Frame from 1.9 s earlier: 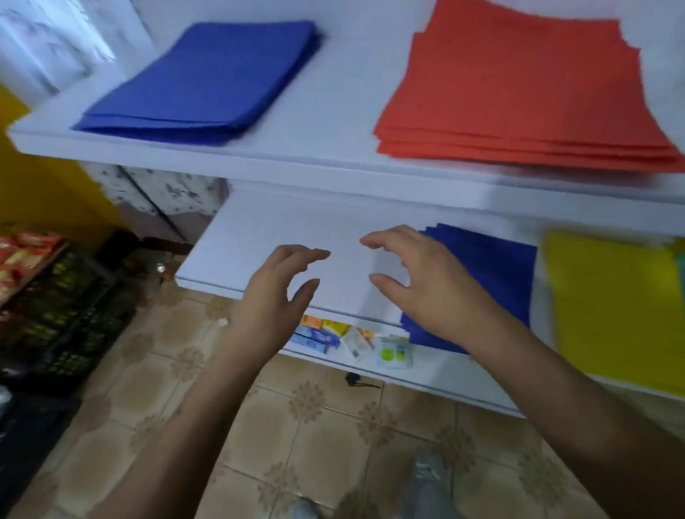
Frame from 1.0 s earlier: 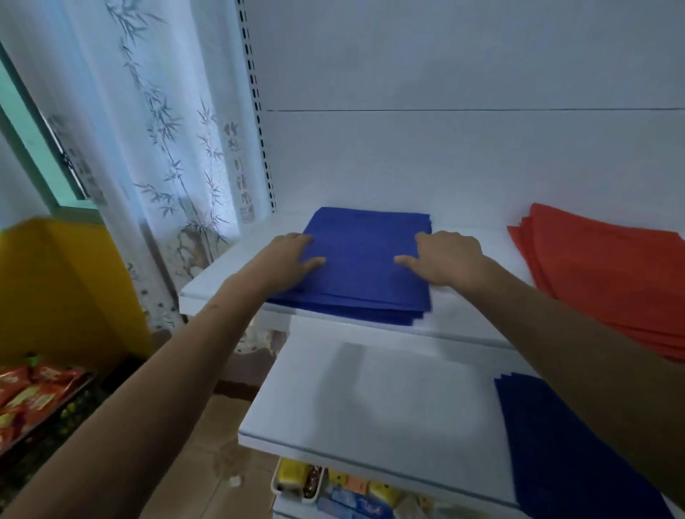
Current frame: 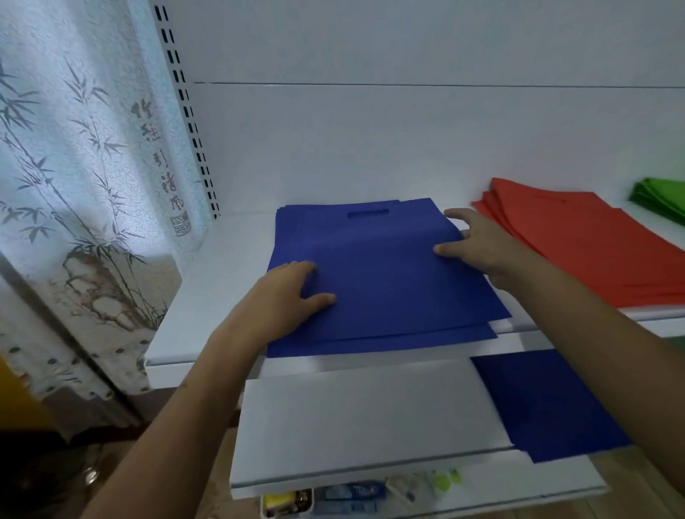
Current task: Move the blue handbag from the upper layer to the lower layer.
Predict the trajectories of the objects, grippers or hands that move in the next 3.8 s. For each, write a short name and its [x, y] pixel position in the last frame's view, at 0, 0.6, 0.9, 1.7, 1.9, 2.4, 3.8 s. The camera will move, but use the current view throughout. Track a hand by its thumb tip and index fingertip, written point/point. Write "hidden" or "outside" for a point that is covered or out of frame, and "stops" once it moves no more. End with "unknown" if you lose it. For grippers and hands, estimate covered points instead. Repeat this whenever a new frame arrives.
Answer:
blue handbag bunch: [383, 276] [382, 272] [396, 254] [405, 287] [404, 285] [395, 324] outside
left hand: [335, 290]/[319, 260] [319, 262]/[305, 245] [334, 252]/[318, 228] [351, 279]/[360, 248] [334, 279]/[370, 258] [336, 322]/[339, 286] outside
right hand: [434, 249]/[442, 217] [433, 257]/[428, 231] [449, 237]/[444, 210] [436, 255]/[450, 228] [436, 244]/[440, 223] [421, 255]/[433, 220] outside

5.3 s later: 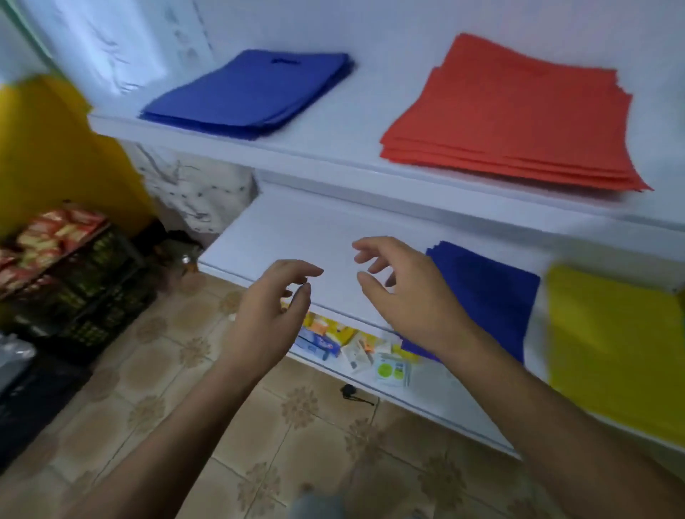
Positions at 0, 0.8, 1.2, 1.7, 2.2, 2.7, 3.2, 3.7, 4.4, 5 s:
blue handbag bunch: [252, 89] [252, 89] [252, 89] [289, 122] [287, 123] [259, 115] [260, 122] [295, 129] [284, 123] [275, 74]
left hand: [305, 284]/[324, 271] [83, 71]/[100, 61] [207, 82]/[195, 98] [209, 71]/[200, 85] [206, 87]/[207, 90] [175, 48]/[188, 34] [177, 52]/[187, 40] [184, 71]/[188, 63] [222, 52]/[223, 36] [211, 44]/[203, 4]
right hand: [362, 272]/[353, 245] [275, 83]/[306, 73] [291, 66]/[320, 60] [305, 71]/[325, 56] [312, 75]/[330, 41] [285, 69]/[306, 22] [292, 79]/[319, 60] [316, 77]/[324, 55] [312, 60]/[308, 35] [314, 21]/outside

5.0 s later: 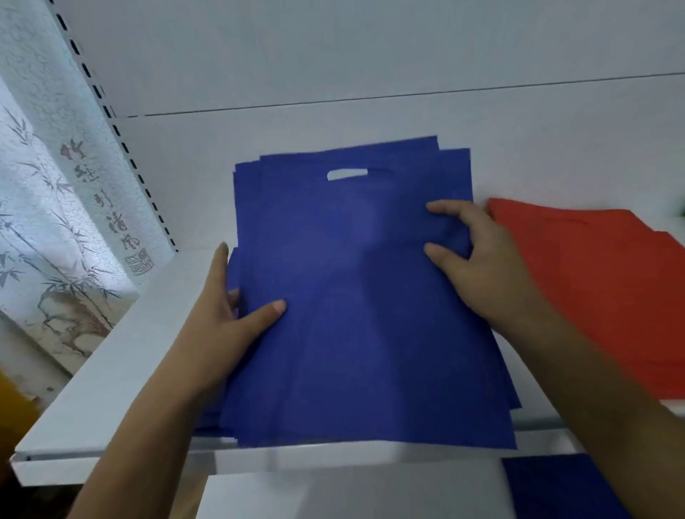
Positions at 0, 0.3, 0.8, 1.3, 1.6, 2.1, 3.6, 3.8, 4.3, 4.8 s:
blue handbag bunch: [362, 300] [374, 368] [391, 418] outside hidden outside [580, 462] stops
left hand: [287, 297]/[245, 239] [323, 367]/[327, 320] [295, 411]/[333, 377] unknown
right hand: [427, 243]/[425, 205] [400, 314]/[424, 270] [485, 382]/[491, 329] unknown

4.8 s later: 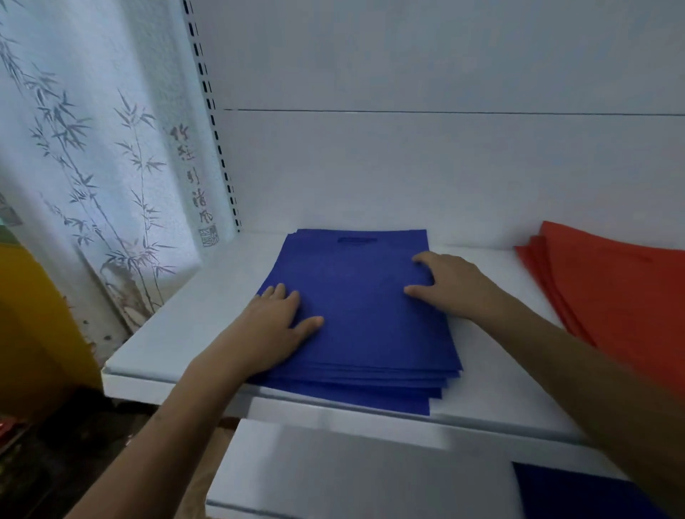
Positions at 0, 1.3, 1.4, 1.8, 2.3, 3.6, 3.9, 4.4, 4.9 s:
blue handbag bunch: [359, 300] [379, 300] [374, 284] [387, 340] [476, 353] outside [587, 497] [589, 510] [589, 510]
left hand: [321, 318]/[297, 308] [302, 300]/[297, 262] [306, 293]/[301, 252] [321, 328]/[339, 303] [364, 368]/[420, 324] outside/[610, 512] [541, 510]/[540, 482] outside outside
right hand: [404, 286]/[416, 255] [428, 263]/[428, 213] [435, 257]/[436, 206] [442, 315]/[452, 273] [591, 359]/[629, 305] outside [640, 504]/[635, 480] outside outside

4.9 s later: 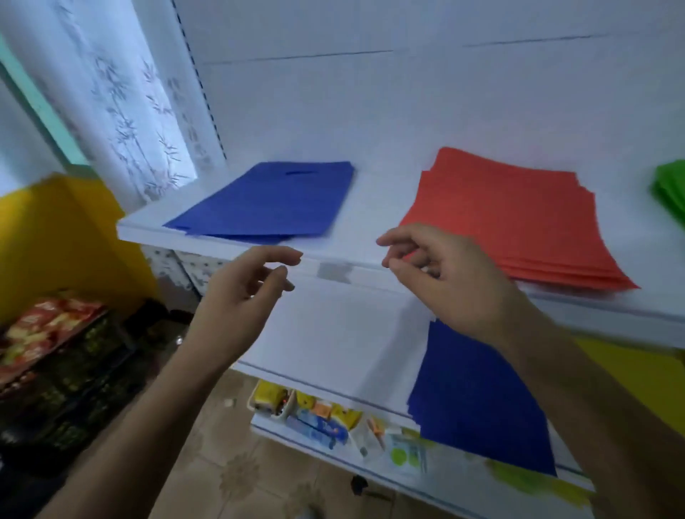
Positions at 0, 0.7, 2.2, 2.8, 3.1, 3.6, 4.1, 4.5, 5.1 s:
blue handbag bunch: [273, 199] [273, 199] [325, 230] [375, 196] [533, 338] outside [498, 398] [463, 378] [479, 386]
left hand: [283, 267]/[301, 256] [215, 203]/[207, 208] [235, 185]/[245, 181] [259, 178]/[271, 150] [395, 264]/[425, 242] [568, 517]/outside [462, 407]/[473, 398] [423, 383]/[423, 366] [376, 341]/[389, 326]
right hand: [394, 262]/[376, 247] [305, 191]/[322, 183] [324, 194]/[338, 177] [363, 159]/[379, 126] [563, 326]/[617, 295] outside [559, 468]/[571, 443] [515, 400]/[525, 392] [436, 338]/[435, 311]

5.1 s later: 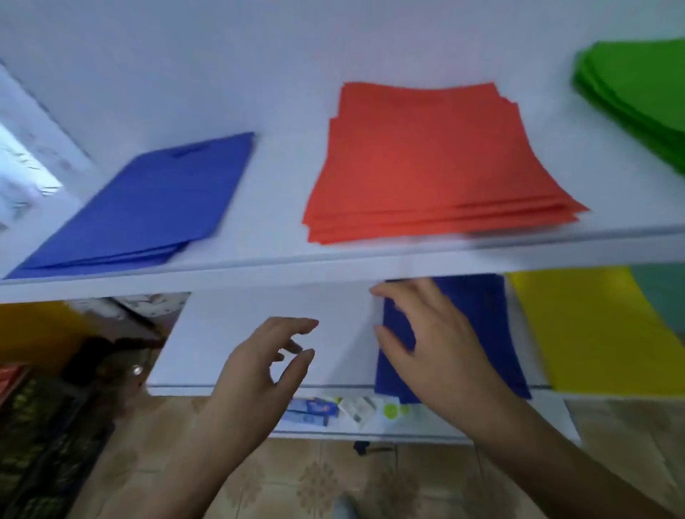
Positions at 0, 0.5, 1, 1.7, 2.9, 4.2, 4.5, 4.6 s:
blue handbag bunch: [150, 203] [150, 203] [150, 203] [126, 207] [130, 208] [448, 431] outside outside
left hand: [311, 349]/[322, 326] [74, 235]/[88, 216] [94, 224]/[84, 229] [85, 230]/[79, 197] [88, 227]/[88, 213] [382, 360]/[417, 311] [507, 505]/[550, 494] [506, 498]/[539, 481]
right hand: [379, 325]/[371, 293] [170, 219]/[165, 196] [179, 179]/[204, 166] [199, 177]/[232, 151] [204, 173]/[208, 161] [528, 470]/[657, 412] outside outside

